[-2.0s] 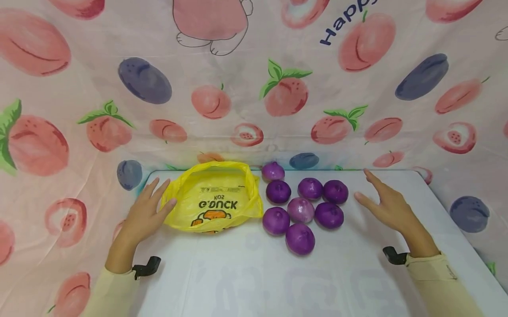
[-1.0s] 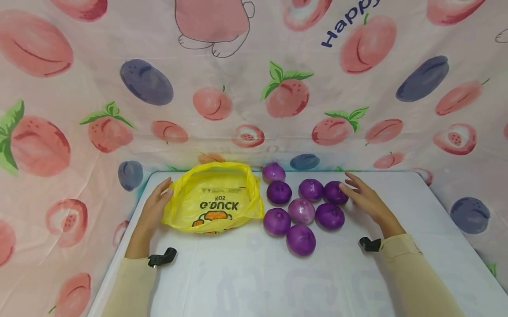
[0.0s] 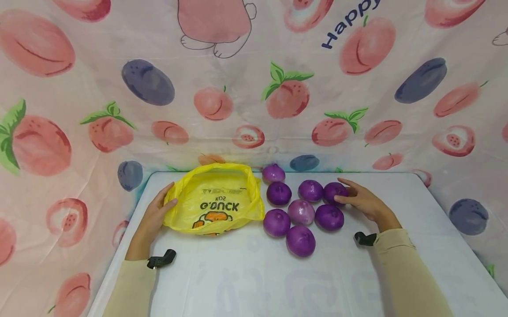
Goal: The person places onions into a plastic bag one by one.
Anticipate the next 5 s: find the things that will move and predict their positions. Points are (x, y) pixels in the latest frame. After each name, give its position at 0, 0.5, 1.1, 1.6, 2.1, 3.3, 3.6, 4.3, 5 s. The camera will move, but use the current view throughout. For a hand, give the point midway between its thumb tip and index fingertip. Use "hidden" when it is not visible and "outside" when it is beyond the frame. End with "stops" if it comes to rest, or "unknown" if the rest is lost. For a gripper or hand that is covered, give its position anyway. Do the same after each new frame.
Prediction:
purple onion: (336, 194) (336, 193) (337, 193) (339, 185) (318, 177) (272, 168) (258, 170) (227, 184) (204, 198)
right hand: (337, 188) (336, 190) (338, 187) (341, 180) (321, 170) (274, 161) (260, 163) (227, 177) (203, 191)

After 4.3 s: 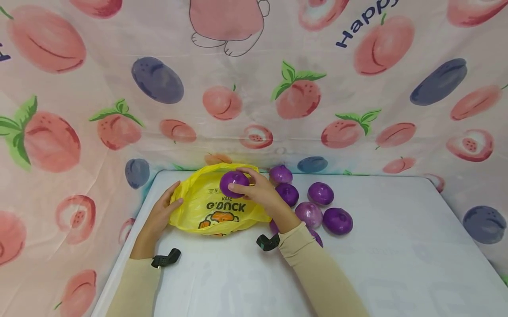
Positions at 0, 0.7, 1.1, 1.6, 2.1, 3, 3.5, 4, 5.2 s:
purple onion: (234, 184) (211, 198) (203, 204) (199, 208) (200, 211) (199, 215) stops
right hand: (234, 177) (210, 191) (202, 196) (197, 201) (197, 206) (197, 209) (197, 207) (199, 202) (243, 174)

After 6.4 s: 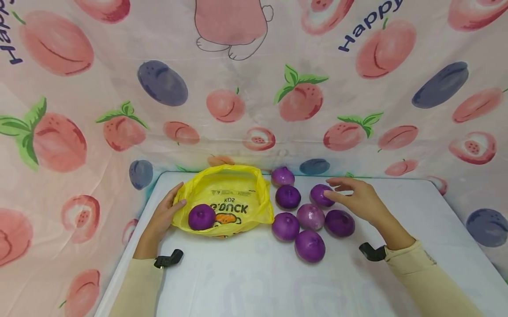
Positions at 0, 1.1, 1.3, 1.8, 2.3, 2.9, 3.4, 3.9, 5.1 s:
purple onion: (340, 223) (339, 223) (340, 223) (339, 223) (339, 223) (340, 222) (332, 210) (312, 203) (252, 198)
right hand: (327, 187) (340, 215) (339, 215) (338, 216) (338, 216) (339, 216) (332, 202) (312, 195) (251, 191)

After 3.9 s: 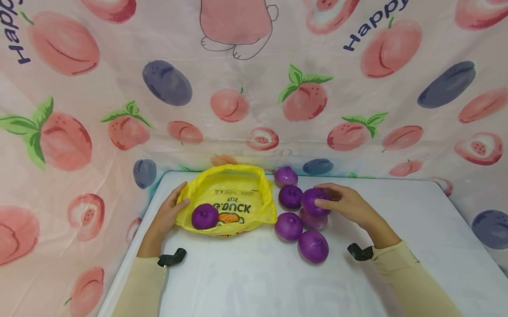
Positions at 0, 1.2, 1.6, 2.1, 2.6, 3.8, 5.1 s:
purple onion: (316, 203) (256, 198) (239, 199) (229, 203) (227, 207) (226, 216) (226, 218)
right hand: (316, 195) (254, 190) (237, 191) (227, 195) (224, 200) (221, 213) (223, 210)

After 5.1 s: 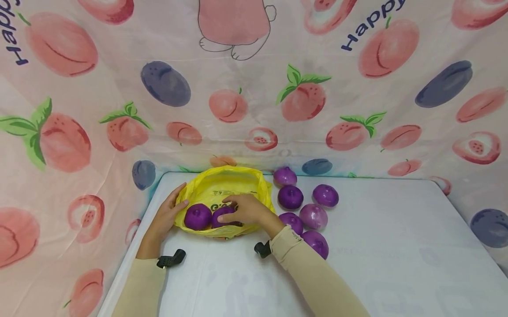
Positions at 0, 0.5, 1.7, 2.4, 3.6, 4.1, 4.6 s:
right hand: (222, 210) (226, 205) (287, 176) (322, 178) (325, 190) stops

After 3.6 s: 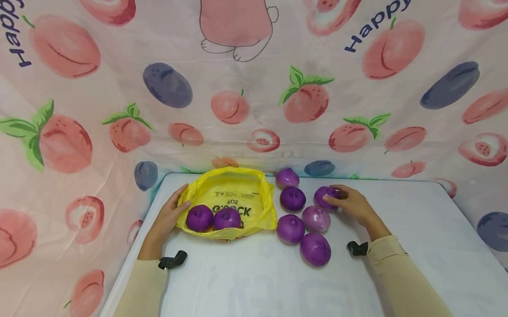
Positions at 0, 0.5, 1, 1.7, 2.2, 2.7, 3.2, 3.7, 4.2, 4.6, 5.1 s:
purple onion: (326, 197) (327, 198) (327, 198) (327, 198) (327, 197) (322, 189) (313, 186) (305, 184) (297, 183) (289, 181) (274, 181)
right hand: (328, 192) (329, 192) (329, 193) (329, 193) (329, 191) (325, 184) (316, 181) (307, 178) (299, 176) (291, 174) (275, 174)

